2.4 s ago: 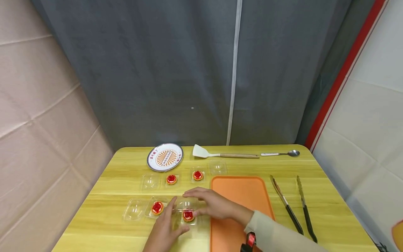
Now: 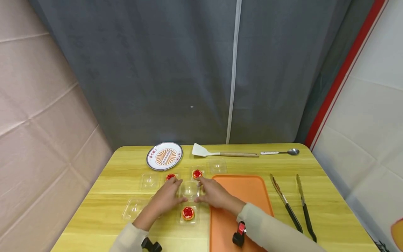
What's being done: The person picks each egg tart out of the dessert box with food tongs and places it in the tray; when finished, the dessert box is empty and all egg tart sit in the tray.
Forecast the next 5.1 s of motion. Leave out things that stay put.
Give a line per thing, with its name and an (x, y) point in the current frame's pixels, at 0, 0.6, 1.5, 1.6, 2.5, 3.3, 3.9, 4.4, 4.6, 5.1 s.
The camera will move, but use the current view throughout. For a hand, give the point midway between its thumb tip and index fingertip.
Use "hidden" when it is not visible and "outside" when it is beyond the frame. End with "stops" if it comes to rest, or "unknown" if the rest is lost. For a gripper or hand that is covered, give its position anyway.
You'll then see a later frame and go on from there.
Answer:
metal food tongs with black handle: (297, 206) (297, 206) (297, 206) (297, 206) (297, 206) (296, 206) (295, 205) (298, 205) (299, 203) (269, 191)
left hand: (184, 191) (184, 191) (182, 192) (182, 191) (167, 202) (155, 208) unknown
right hand: (194, 191) (195, 191) (195, 191) (195, 191) (237, 188) (294, 194) (293, 198) (296, 200) (294, 197) (263, 187)

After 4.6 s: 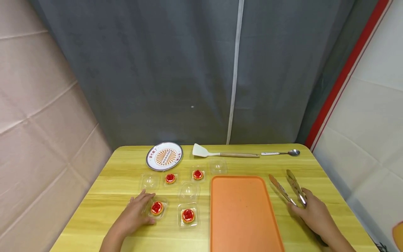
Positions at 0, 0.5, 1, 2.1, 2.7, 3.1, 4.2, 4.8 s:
metal food tongs with black handle: (300, 205) (270, 192) (233, 189) (182, 199) (179, 197) (180, 197) (208, 190) (246, 184)
egg tart with red topping: (157, 208) (157, 208) (157, 208) (157, 208) (159, 206) (158, 205) (182, 191) (219, 181)
right hand: (295, 198) (264, 188) (223, 188) (174, 203) (174, 202) (174, 201) (200, 194) (237, 185)

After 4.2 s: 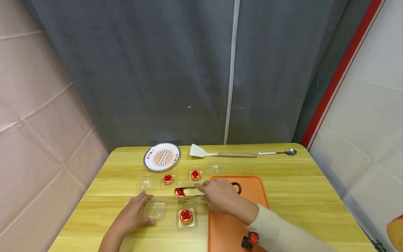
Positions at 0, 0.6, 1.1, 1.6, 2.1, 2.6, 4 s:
metal food tongs with black handle: (205, 190) (243, 184) (246, 183) (245, 185) (244, 183) (233, 178) (188, 172)
egg tart with red topping: (179, 192) (216, 181) (220, 182) (218, 184) (218, 184) (218, 184) hidden
right hand: (197, 194) (234, 185) (237, 185) (236, 187) (236, 183) (222, 177) (182, 178)

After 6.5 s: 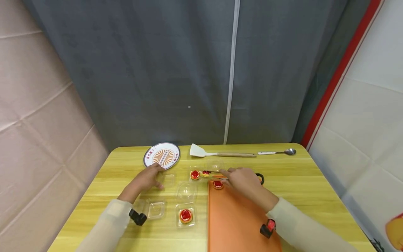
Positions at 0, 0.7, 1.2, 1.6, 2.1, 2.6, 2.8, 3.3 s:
metal food tongs with black handle: (232, 176) (261, 188) (262, 187) (261, 189) (259, 191) (259, 192) (258, 190) (243, 181)
egg tart with red topping: (206, 173) (234, 181) (236, 180) (239, 183) (235, 186) stops
left hand: (163, 181) (163, 181) (164, 181) (163, 180) (163, 181) (164, 180) (163, 180) (179, 170)
right hand: (220, 178) (250, 188) (253, 187) (251, 189) (248, 191) (249, 191) (247, 188) (234, 180)

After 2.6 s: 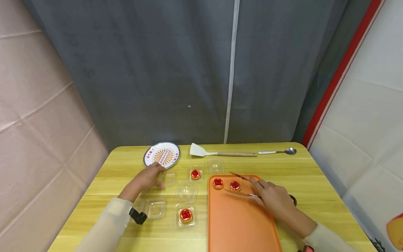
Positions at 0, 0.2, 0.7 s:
metal food tongs with black handle: (259, 191) (258, 189) (243, 181)
left hand: (164, 180) (163, 180) (179, 170)
right hand: (250, 190) (247, 188) (234, 180)

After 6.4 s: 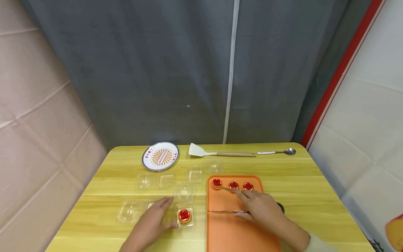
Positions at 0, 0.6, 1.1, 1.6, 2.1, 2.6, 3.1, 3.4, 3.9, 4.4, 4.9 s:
metal food tongs with black handle: (247, 205) (219, 208) (214, 210) (211, 211) (211, 212) (224, 205) (245, 199) (247, 199) (248, 199) (261, 199) (277, 196)
egg tart with red topping: (184, 216) (184, 216) (184, 216) (186, 216) (185, 218) (195, 207) (216, 197) stops
left hand: (175, 214) (178, 218) (178, 219) stops
right hand: (234, 204) (207, 211) (202, 214) (199, 217) (199, 218) (212, 208) (232, 200) (234, 200) (236, 200) (250, 195) (272, 190)

